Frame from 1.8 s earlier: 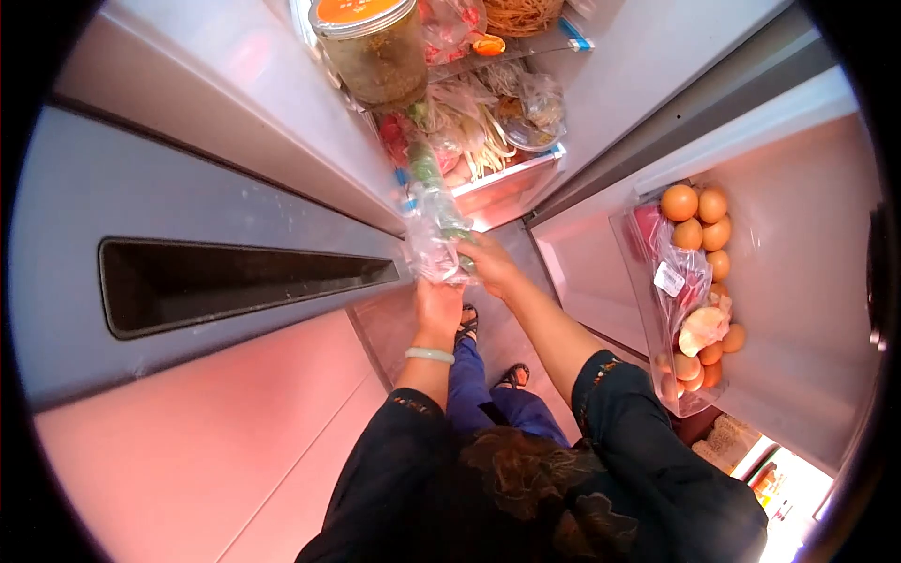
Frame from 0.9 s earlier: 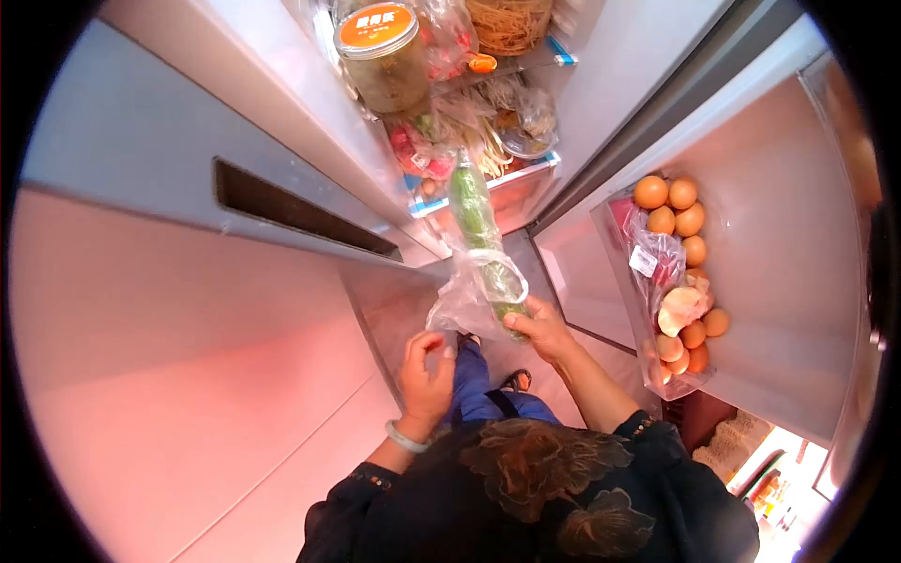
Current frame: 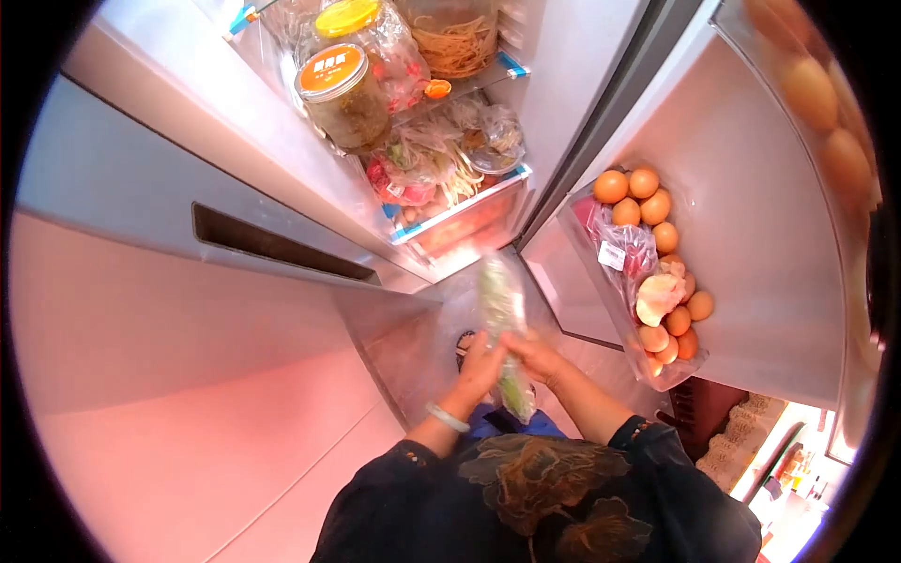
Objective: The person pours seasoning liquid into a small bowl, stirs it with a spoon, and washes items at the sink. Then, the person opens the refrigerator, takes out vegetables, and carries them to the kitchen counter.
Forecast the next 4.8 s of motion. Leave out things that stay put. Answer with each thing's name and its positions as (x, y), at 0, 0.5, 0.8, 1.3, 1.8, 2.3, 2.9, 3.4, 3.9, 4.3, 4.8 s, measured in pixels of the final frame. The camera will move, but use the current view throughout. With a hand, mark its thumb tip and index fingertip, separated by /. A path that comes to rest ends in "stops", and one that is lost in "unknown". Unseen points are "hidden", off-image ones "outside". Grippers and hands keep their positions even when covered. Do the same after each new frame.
long green gourd: (505, 338) (553, 345) (562, 349) (557, 347) (554, 346) (552, 351) (525, 328) (557, 362) (590, 403) (601, 423) (598, 406)
clear plastic bag: (505, 331) (551, 345) (560, 349) (553, 349) (552, 349) (550, 352) (524, 328) (554, 362) (585, 405) (595, 415) (597, 400)
green onions: (453, 172) (453, 172) (453, 170) (453, 167) (453, 164) (460, 200) (467, 273) (490, 330) (537, 418) (447, 323) (459, 193)
left hand: (504, 341)/(501, 328) (464, 180)/(470, 186) (458, 154)/(465, 162) (466, 153)/(464, 162) (453, 170)/(459, 173) (466, 229)/(474, 230) (488, 371)/(497, 373) (481, 387)/(481, 371) (521, 417)/(528, 404) (459, 327)/(465, 334) (459, 181)/(467, 178)
right hand: (509, 328)/(498, 320) (541, 350)/(547, 336) (550, 354)/(552, 347) (544, 352)/(549, 342) (542, 355)/(548, 342) (541, 357)/(545, 344) (516, 330)/(503, 326) (553, 371)/(531, 371) (581, 416)/(571, 391) (595, 436)/(597, 420) (589, 423)/(594, 417)

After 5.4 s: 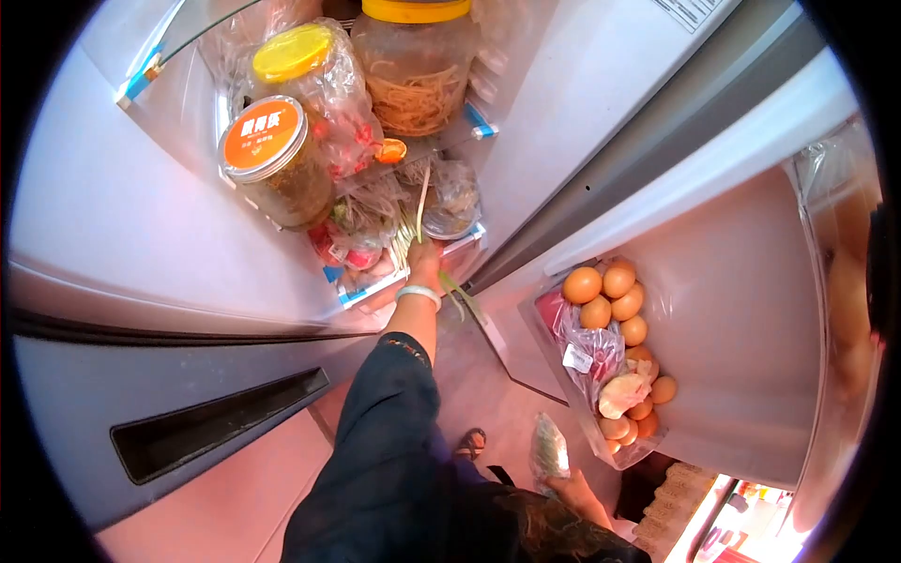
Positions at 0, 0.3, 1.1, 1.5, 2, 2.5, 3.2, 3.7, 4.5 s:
long green gourd: (552, 462) (548, 460) (540, 452) (540, 453) (549, 460) (546, 452) (546, 464) (560, 482) (700, 459)
clear plastic bag: (550, 456) (546, 453) (538, 446) (538, 449) (547, 455) (544, 448) (544, 459) (556, 476) (691, 459)
green onions: (421, 242) (405, 239) (411, 246) (401, 273) (396, 277) (400, 252) (385, 333) (380, 461) outside
refrigerator door with egg racks: (711, 317) (711, 317) (711, 317) (711, 317) (711, 317) (711, 317) (711, 317) (711, 317) (748, 324)
left hand: (428, 238)/(434, 238) (416, 240)/(421, 237) (421, 239)/(423, 243) (406, 270)/(410, 270) (399, 268)/(407, 273) (405, 243)/(405, 250) (388, 349)/(398, 346) (383, 494)/(377, 470) outside
right hand: (545, 480)/(546, 476) (542, 477)/(543, 473) (533, 472)/(535, 465) (534, 474)/(536, 462) (543, 479)/(545, 471) (539, 471)/(543, 462) (538, 480)/(542, 471) (554, 499)/(557, 485) (734, 431)/(725, 410)

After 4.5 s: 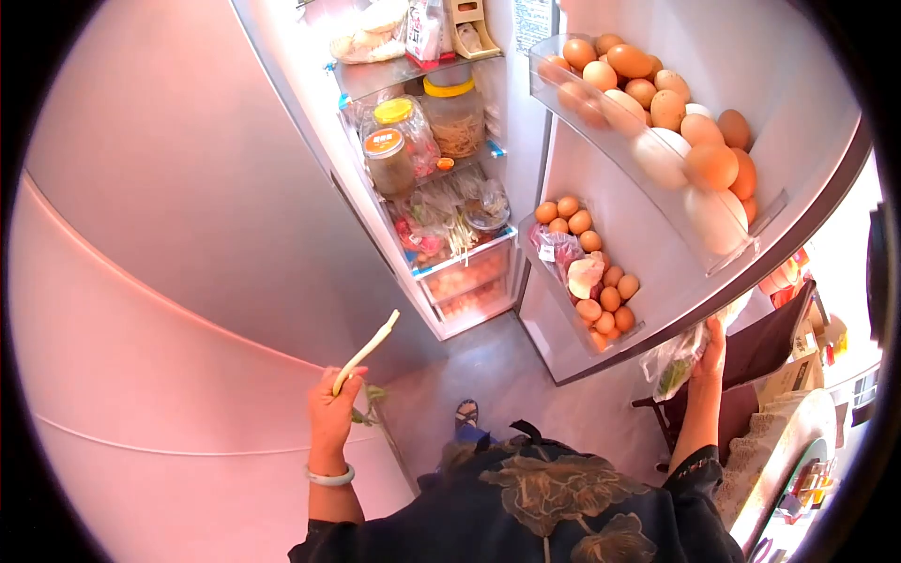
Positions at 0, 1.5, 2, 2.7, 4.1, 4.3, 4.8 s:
long green gourd: (690, 358) (669, 351) (686, 363) (699, 320) (760, 164) (768, 159) (793, 187)
clear plastic bag: (680, 358) (663, 354) (679, 366) (696, 320) (771, 171) (778, 170) (800, 198)
green onions: (349, 369) (478, 478) (547, 429) (602, 307) (758, 153) (767, 152) (797, 187)
refrigerator door with egg racks: (669, 211) (642, 242) (642, 242) (642, 242) hidden hidden hidden
left hand: (355, 375)/(361, 374) (474, 472)/(482, 470) (552, 427)/(555, 423) (610, 301)/(612, 312) (765, 160)/(761, 162) (772, 159)/(770, 160) (799, 190)/(795, 193)
right hand: (711, 318)/(699, 307) (668, 351)/(657, 339) (701, 345)/(680, 339) (708, 315)/(694, 310) (785, 177)/(786, 185) (792, 184)/(794, 190) (817, 227)/(818, 228)

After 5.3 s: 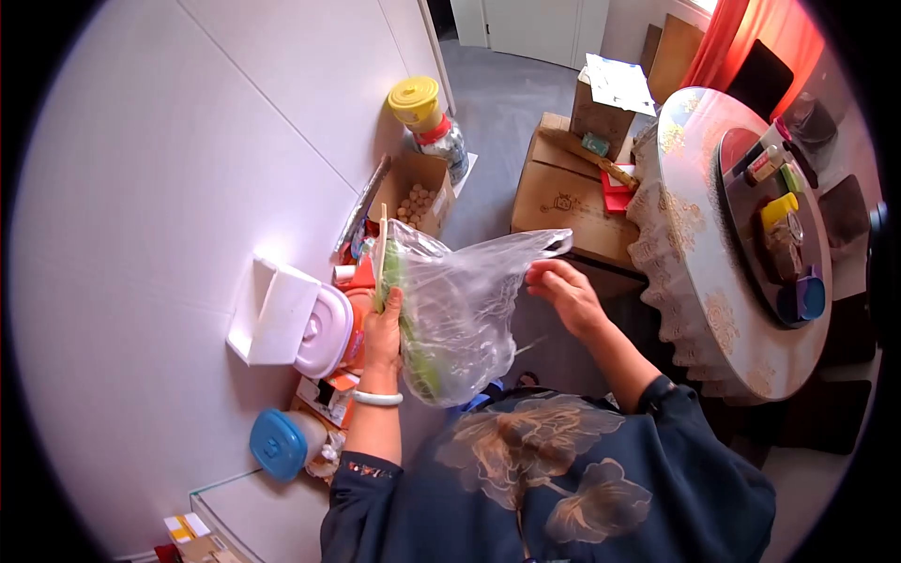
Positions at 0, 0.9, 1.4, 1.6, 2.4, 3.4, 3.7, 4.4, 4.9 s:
long green gourd: (404, 324) (433, 92) (453, 49) (454, 36) (504, 4) outside outside outside outside
clear plastic bag: (458, 310) (470, 94) (467, 57) (465, 42) outside outside outside outside outside
green onions: (381, 289) (432, 72) (446, 40) (448, 29) outside outside (415, 1) outside outside
left hand: (395, 289)/(405, 285) (436, 72)/(440, 87) (445, 41)/(449, 49) (449, 31)/(450, 36) outside outside outside outside outside
right hand: (548, 274)/(536, 268) (455, 85)/(453, 88) (447, 42)/(453, 44) (452, 26)/(461, 31) (498, 0)/(498, 4) outside outside outside outside

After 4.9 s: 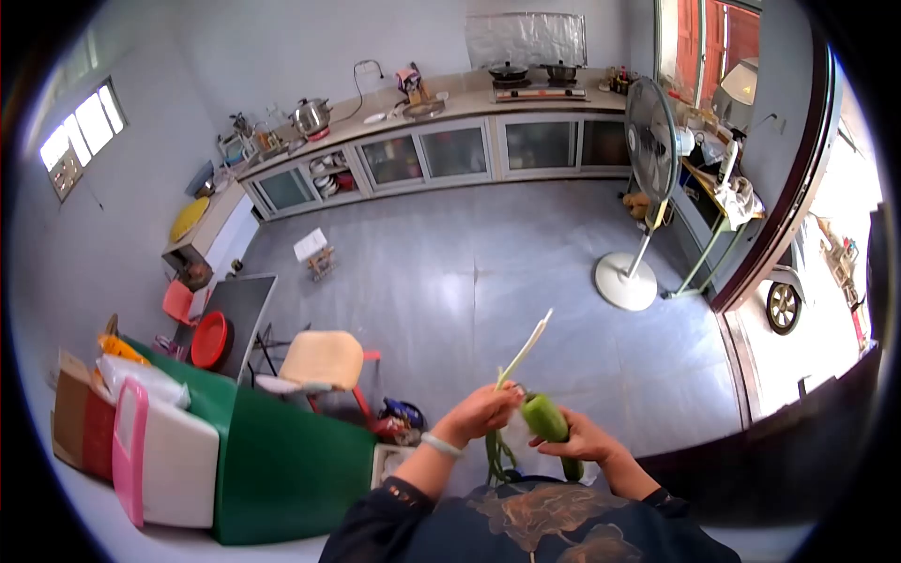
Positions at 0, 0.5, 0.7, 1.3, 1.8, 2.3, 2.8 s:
long green gourd: (556, 434) (491, 261) (469, 212) (503, 157) (436, 127) (415, 117) (397, 106)
clear plastic bag: (507, 448) (506, 307) (469, 254) (405, 183) (332, 217) (331, 149) (346, 118)
green onions: (500, 394) (445, 281) (428, 247) (370, 187) (312, 220) (322, 147) (331, 117)
left hand: (518, 395)/(519, 399) (460, 292)/(451, 281) (443, 253)/(442, 251) (379, 184)/(377, 187) (317, 216)/(312, 217) (325, 146)/(323, 148) (336, 114)/(334, 116)
right hand: (544, 449)/(538, 417) (482, 269)/(467, 257) (460, 218)/(450, 211) (494, 155)/(502, 155) (429, 126)/(434, 127) (411, 117)/(416, 117) (393, 107)/(397, 107)

